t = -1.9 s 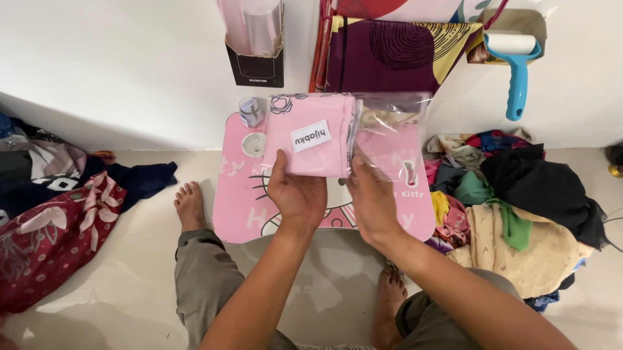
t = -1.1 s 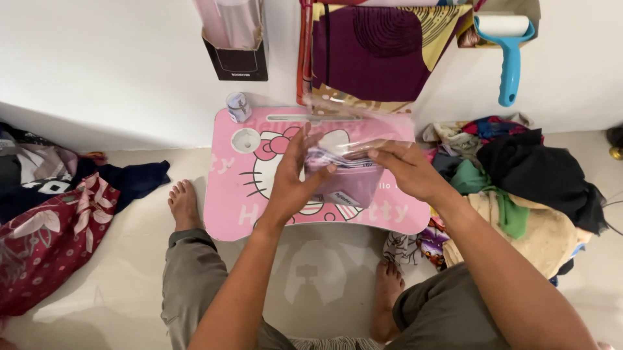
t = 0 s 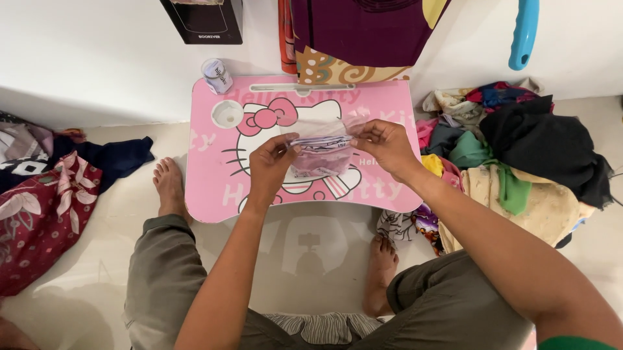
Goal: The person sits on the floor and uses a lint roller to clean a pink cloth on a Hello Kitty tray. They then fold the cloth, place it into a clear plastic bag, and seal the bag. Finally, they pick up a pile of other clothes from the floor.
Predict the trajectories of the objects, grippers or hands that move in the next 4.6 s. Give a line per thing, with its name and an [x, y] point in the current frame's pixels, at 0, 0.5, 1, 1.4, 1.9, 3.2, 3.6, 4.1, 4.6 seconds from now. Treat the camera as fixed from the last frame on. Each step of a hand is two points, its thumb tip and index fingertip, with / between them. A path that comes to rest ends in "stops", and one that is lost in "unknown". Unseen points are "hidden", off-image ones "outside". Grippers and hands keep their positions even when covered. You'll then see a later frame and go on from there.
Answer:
pink cloth in clear plastic bag: [322, 156] [321, 157] [320, 159] [321, 158] [321, 161] [317, 168] [332, 167] [328, 167] [324, 164]
left hand: [302, 149]/[298, 136] [295, 145]/[293, 138] [291, 139]/[291, 139] [291, 145]/[292, 136] [284, 140]/[282, 136] [282, 152]/[297, 148] [308, 161]/[303, 151] [302, 143]/[296, 150] [303, 152]/[294, 157]
right hand: [351, 143]/[354, 131] [352, 140]/[355, 133] [352, 142]/[356, 136] [354, 144]/[356, 136] [356, 143]/[364, 136] [344, 157]/[344, 146] [356, 138]/[353, 133] [347, 139]/[349, 144] [337, 154]/[350, 139]

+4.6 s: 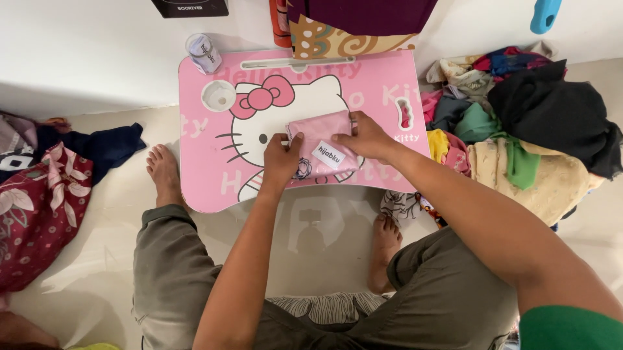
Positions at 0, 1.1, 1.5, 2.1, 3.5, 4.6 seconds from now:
pink cloth in clear plastic bag: [322, 146] [319, 142] [319, 141] [318, 141] [328, 148] [365, 126]
left hand: [299, 135]/[290, 139] [324, 156]/[318, 128] [324, 158]/[317, 127] [324, 159]/[316, 128] [299, 140]/[289, 134] [257, 271]/[415, 252]
right hand: [335, 135]/[349, 118] [323, 194]/[317, 123] [323, 196]/[317, 124] [320, 198]/[316, 125] [340, 130]/[345, 114] [378, 110]/[380, 93]

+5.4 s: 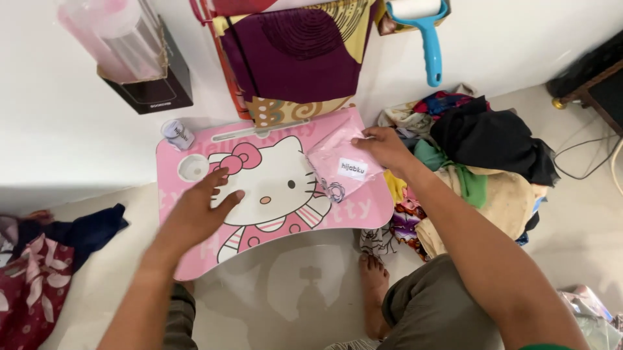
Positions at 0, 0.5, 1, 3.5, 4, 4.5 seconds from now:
pink cloth in clear plastic bag: [343, 161] [382, 180] [531, 267] hidden hidden hidden
dark gray patterned scarf: [409, 142] hidden hidden [378, 135] [449, 69] [398, 76]
left hand: [245, 201]/[227, 172] [361, 163]/[355, 154] [426, 209]/[422, 191] unknown
right hand: [354, 143]/[358, 140] [414, 173]/[413, 165] [553, 288]/[545, 289] [392, 158]/[394, 157] [498, 43]/[494, 41] [412, 85]/[406, 50]

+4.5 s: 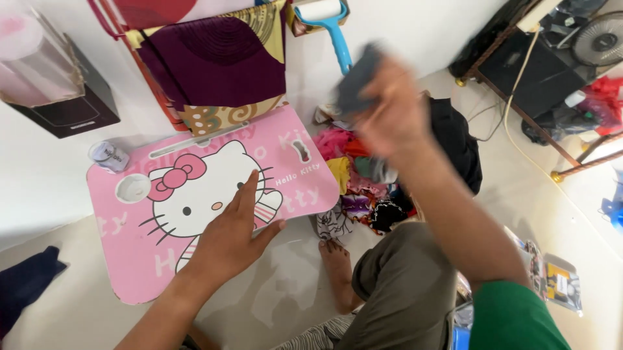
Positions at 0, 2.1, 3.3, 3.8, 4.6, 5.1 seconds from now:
dark gray patterned scarf: [360, 83] [274, 214] [381, 153] [392, 157] stops
light beige scarf: hidden [404, 80] [204, 238] [198, 199] [266, 184] [256, 208]
left hand: [282, 223]/[252, 173] [212, 270]/[238, 258] [274, 266]/[268, 249] [252, 212]/[244, 206] [219, 198]/[211, 170] [198, 187]/[213, 165]
right hand: [376, 90]/[366, 58] [419, 77]/[413, 61] [437, 94]/[437, 91] [260, 242]/[259, 202] [261, 112]/[263, 129] [252, 156]/[257, 157]

